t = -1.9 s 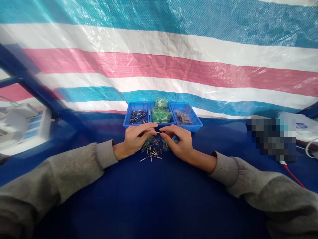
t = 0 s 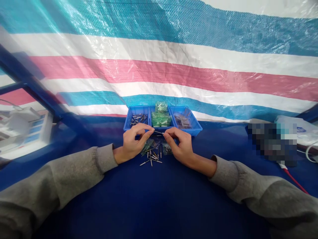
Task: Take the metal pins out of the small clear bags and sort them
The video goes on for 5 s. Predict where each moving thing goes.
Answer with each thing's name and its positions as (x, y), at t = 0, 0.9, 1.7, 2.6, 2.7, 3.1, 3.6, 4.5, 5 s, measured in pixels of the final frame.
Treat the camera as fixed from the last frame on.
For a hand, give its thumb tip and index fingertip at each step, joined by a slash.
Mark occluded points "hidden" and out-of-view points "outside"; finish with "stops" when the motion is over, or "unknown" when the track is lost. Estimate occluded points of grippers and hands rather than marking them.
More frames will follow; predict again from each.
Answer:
right hand: (165, 133)/(165, 139) (162, 135)/(162, 139) (162, 135)/(162, 140) (161, 137)/(162, 142) (161, 137)/(162, 142) (160, 137)/(162, 142) (160, 137)/(161, 142) (159, 137)/(160, 139) (156, 139)/(157, 140)

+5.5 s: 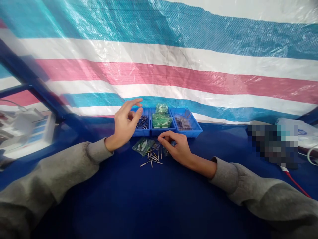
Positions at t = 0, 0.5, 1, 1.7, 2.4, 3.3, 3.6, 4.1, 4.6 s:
thin metal pin: (145, 164) (145, 164) (151, 152) (159, 136) stops
left hand: (142, 110)/(143, 102) (149, 129)/(151, 127) (150, 131)/(154, 132) (155, 134)/(159, 133) (157, 137)/(157, 136) (154, 135)/(155, 134) (151, 133)/(154, 131) (154, 135)/(160, 131) (158, 138)/(157, 132)
right hand: (159, 138)/(159, 140) (149, 165)/(149, 164) (148, 165)/(147, 167) (164, 138)/(163, 137) (164, 135)/(167, 146) (161, 138)/(161, 142) (163, 136)/(162, 140) (163, 136)/(162, 140) (161, 139)/(158, 139)

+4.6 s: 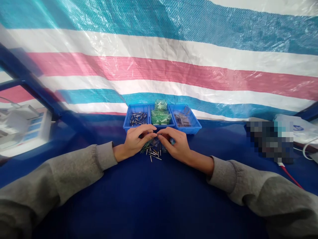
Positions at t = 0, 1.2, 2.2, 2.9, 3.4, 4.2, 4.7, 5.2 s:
small green-tinted plastic bag: (145, 147) (145, 147) (146, 138) (154, 129) stops
left hand: (156, 136)/(155, 130) (146, 114)/(146, 106) (142, 126)/(147, 121) (154, 131)/(150, 138) (156, 133)/(154, 135) (154, 132)/(154, 135) (153, 131)/(155, 129) (154, 132)/(155, 132)
right hand: (159, 137)/(156, 136) (159, 135)/(159, 142) (160, 141)/(148, 139) (166, 133)/(164, 127) (162, 133)/(165, 138) (161, 133)/(162, 137) stops

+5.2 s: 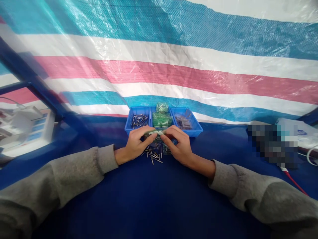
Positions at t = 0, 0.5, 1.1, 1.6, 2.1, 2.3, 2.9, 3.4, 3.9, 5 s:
small green-tinted plastic bag: (156, 133) (155, 133) (158, 133) (157, 133) (157, 133) (157, 133) (159, 130) (156, 133) (158, 132) (161, 117)
right hand: (162, 136)/(163, 140) (163, 135)/(166, 141) (165, 134)/(165, 138) (164, 133)/(165, 139) (162, 135)/(164, 141) (160, 137)/(164, 144) (165, 133)/(168, 139) (161, 137)/(162, 137) (163, 136)/(164, 139) (171, 117)/(166, 119)

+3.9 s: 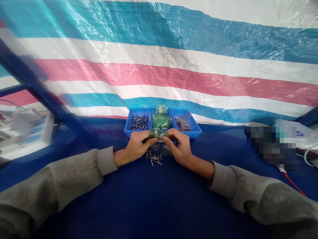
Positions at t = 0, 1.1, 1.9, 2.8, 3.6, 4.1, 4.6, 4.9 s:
small green-tinted plastic bag: (158, 134) (161, 119) stops
small clear plastic bag: hidden (168, 142) (168, 142) (168, 143) (160, 136) (157, 135) (161, 133) (162, 133)
left hand: (159, 140)/(154, 142) (153, 134)/(153, 135) (155, 135)/(155, 136) (154, 135)/(154, 135) (157, 136)/(159, 132) (156, 136)/(156, 137) (159, 137)/(158, 137) (159, 138)/(159, 138)
right hand: (163, 137)/(164, 141) (170, 119)/(166, 121) (164, 123)/(160, 125) (170, 145)/(172, 145) (165, 138)/(165, 144) (159, 138)/(159, 140) (164, 137)/(163, 138) (164, 137)/(164, 140)

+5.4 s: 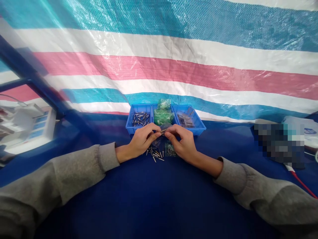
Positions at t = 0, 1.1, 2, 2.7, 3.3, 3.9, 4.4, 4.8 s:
small clear plastic bag: (164, 129) (163, 130) (163, 128) (163, 129) (163, 132) (163, 132) (162, 133) (161, 135)

